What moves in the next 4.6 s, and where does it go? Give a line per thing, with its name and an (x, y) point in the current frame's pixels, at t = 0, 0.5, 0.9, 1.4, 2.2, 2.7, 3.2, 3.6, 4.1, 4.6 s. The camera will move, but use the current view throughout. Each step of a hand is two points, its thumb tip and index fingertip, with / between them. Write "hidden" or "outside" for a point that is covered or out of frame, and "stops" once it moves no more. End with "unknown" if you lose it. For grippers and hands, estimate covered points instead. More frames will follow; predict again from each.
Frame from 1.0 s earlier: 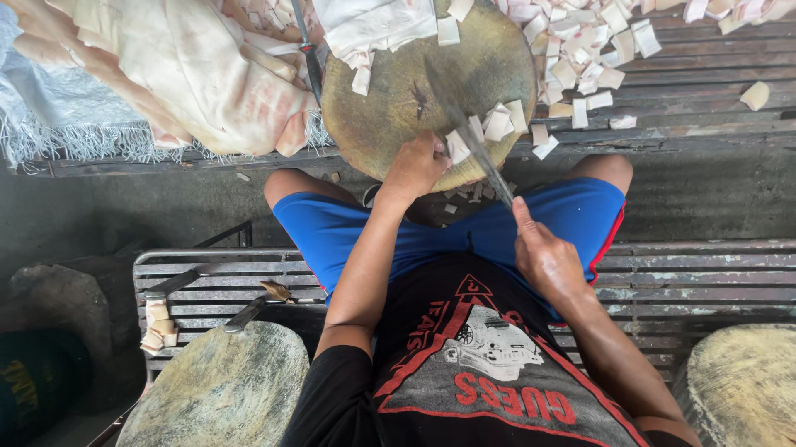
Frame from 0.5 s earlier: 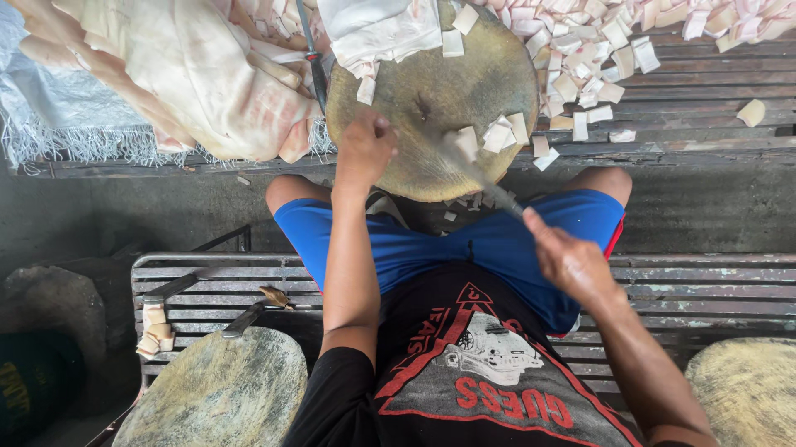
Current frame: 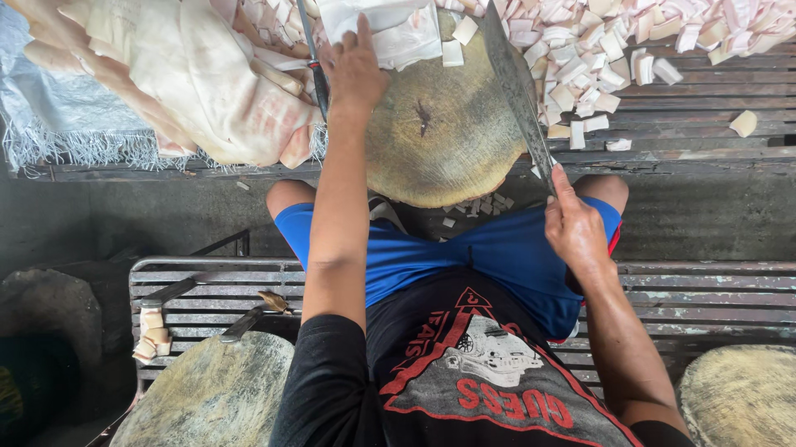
long machete knife: (522, 106) (547, 110) (549, 125) (526, 133) (485, 143) (500, 139) (504, 129) (479, 144) (468, 145) (526, 73)
narrow strip of pork skin: hidden (468, 137) (461, 173) (461, 167) (458, 164) (454, 165) (452, 168) (447, 169) (438, 170) hidden
left hand: (376, 76)/(357, 22) (454, 159)/(451, 121) (443, 200)/(433, 170) (447, 192)/(438, 164) (452, 185)/(444, 155) (441, 194)/(431, 153) (443, 187)/(438, 163) (444, 182)/(436, 162) (443, 196)/(425, 177) (482, 193)/(474, 174)
right hand: (553, 204)/(560, 164) (563, 215)/(577, 176) (565, 232)/(583, 200) (558, 238)/(564, 202) (531, 239)/(532, 200) (541, 235)/(543, 198) (541, 239)/(549, 207) (530, 246)/(530, 209) (522, 250)/(522, 214) (565, 164)/(567, 132)

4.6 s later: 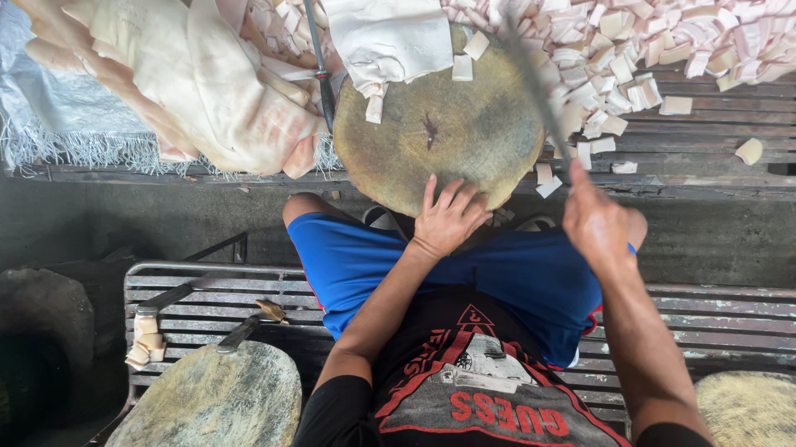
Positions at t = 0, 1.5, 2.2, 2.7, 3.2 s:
long machete knife: (542, 99) (589, 99) (528, 132) (520, 133) (498, 151)
white sheet of pork skin: (391, 40) (493, 47) (490, 105) (458, 129) (452, 137)
left hand: (491, 215)/(483, 196) (470, 13)/outside (468, 112)/(456, 89) (451, 159)/(423, 128) (450, 171)/(419, 146)
right hand: (575, 192)/(579, 161) (580, 195)/(603, 156) (568, 220)/(571, 184) (551, 235)/(557, 198) (538, 254)/(539, 217)

